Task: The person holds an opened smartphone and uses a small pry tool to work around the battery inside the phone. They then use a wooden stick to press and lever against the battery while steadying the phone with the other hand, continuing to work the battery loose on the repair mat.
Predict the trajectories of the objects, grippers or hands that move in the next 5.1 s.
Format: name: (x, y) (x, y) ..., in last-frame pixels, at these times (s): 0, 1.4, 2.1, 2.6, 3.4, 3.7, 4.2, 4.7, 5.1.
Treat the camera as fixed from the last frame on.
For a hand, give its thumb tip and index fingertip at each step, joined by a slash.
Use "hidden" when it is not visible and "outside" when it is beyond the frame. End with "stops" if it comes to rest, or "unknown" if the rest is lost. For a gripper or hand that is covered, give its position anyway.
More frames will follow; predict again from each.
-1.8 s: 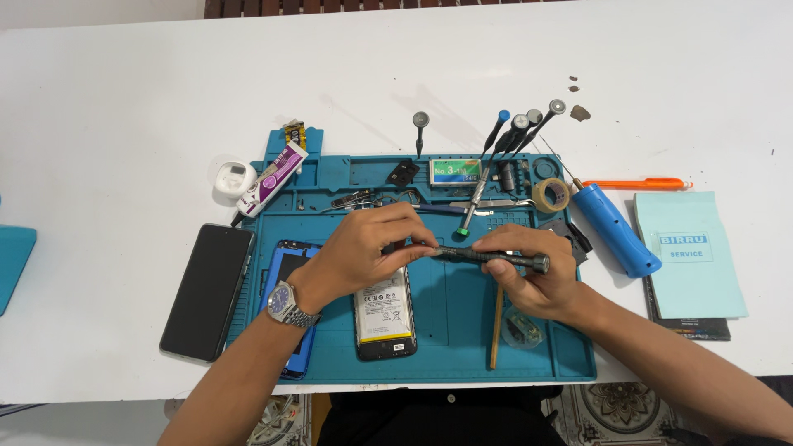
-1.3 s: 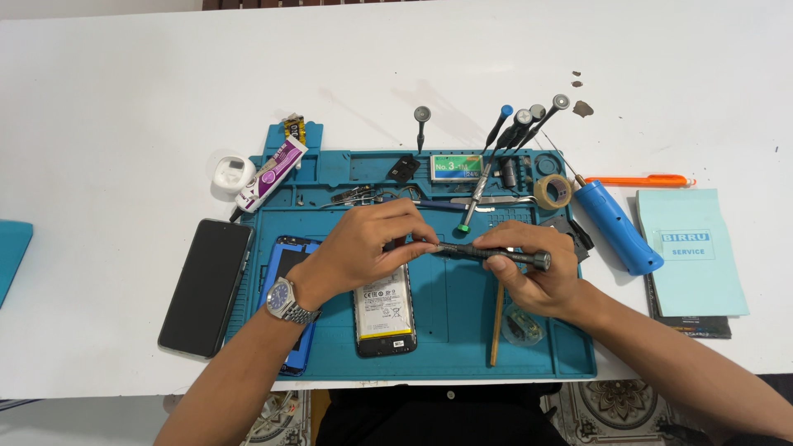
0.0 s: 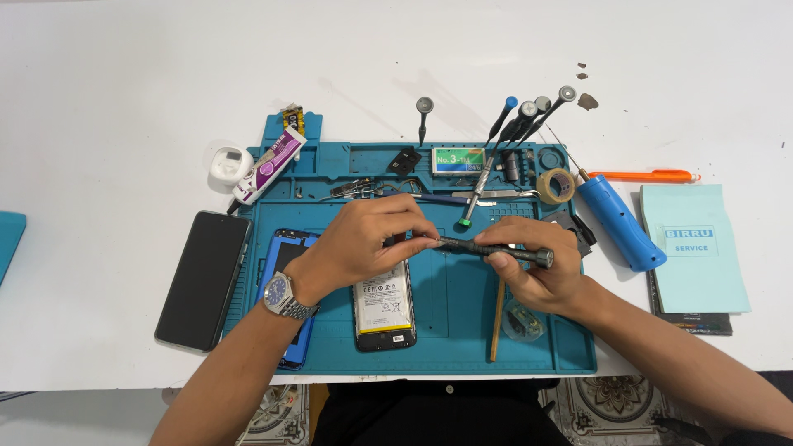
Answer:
dark grey precision screwdriver: (488, 250) (496, 238) (484, 223) (482, 224) (485, 220) stops
left hand: (433, 249)/(433, 241) (433, 244)/(427, 235) (423, 227)/(415, 217) (423, 227)/(409, 219) (417, 226)/(415, 212) (420, 225)/(417, 211) (413, 223)/(413, 209) stops
right hand: (487, 256)/(481, 238) (494, 245)/(514, 229) (481, 231)/(488, 217) (481, 228)/(488, 225) (488, 220)/(491, 218) (490, 218)/(492, 217) (486, 223)/(493, 203) (485, 227)/(490, 209) (480, 233)/(481, 211)

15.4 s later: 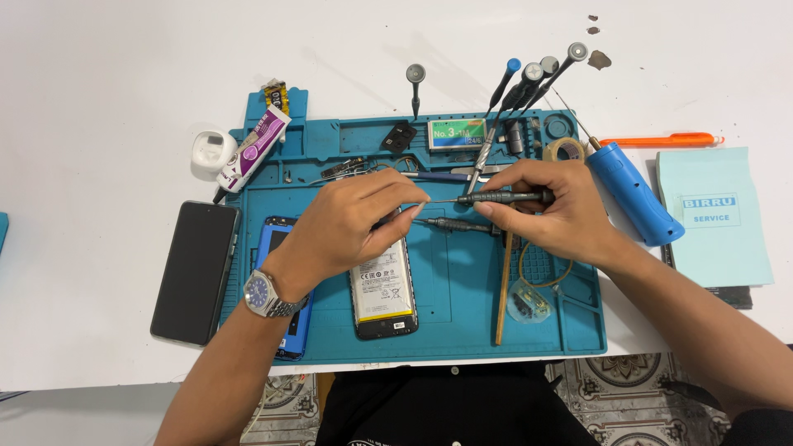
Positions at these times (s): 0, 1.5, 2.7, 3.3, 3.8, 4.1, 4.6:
right hand: (486, 212)/(484, 196) (480, 213)/(475, 196) (475, 219)/(474, 192) (477, 212)/(472, 196) (477, 216)/(474, 195) (477, 218)/(474, 191) (473, 213)/(471, 216)

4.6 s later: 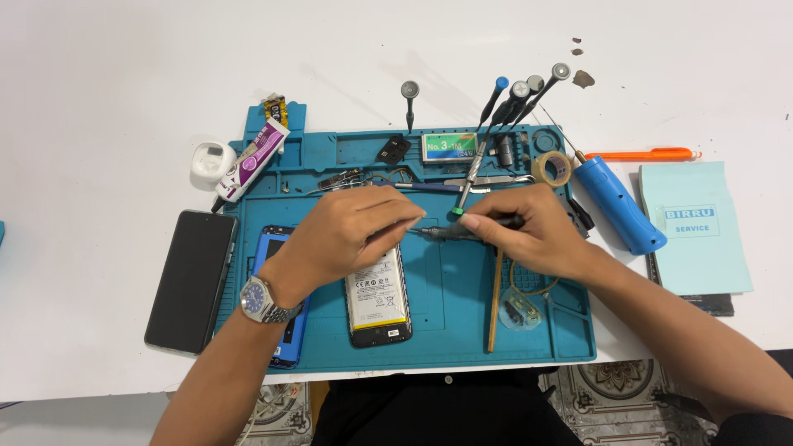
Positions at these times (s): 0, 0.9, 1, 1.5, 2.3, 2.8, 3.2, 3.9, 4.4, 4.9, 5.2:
dark grey precision screwdriver: (483, 224) (488, 204) (487, 204) (483, 208) (482, 209) (478, 208) (478, 207) (480, 227) (476, 207) stops
silver precision screwdriver: (449, 233) (449, 233) (449, 233) (449, 233) (449, 233) (449, 233) (449, 233) (445, 259) (421, 285) stops
right hand: (467, 225)/(465, 228) (475, 220)/(474, 200) (478, 217)/(475, 198) (475, 221)/(473, 203) (474, 223)/(472, 203) (475, 225)/(471, 201) (471, 225)/(467, 199) (466, 245)/(471, 223) (467, 222)/(464, 203) stops

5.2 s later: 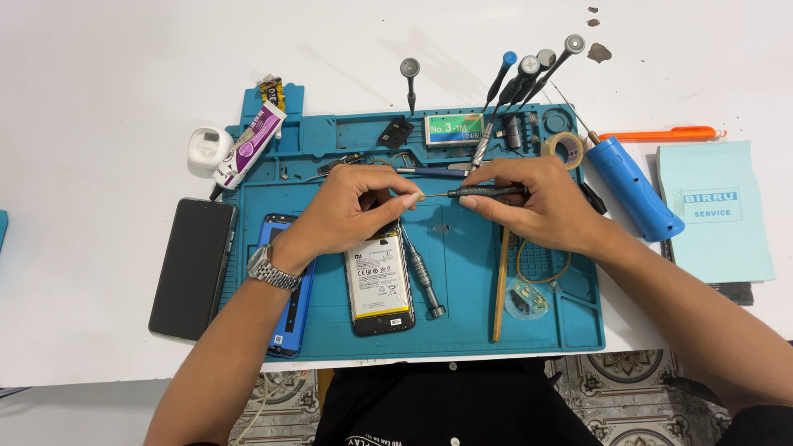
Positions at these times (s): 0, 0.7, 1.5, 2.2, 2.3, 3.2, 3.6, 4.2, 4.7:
wooden stick: (502, 281) (502, 281) (510, 284) stops

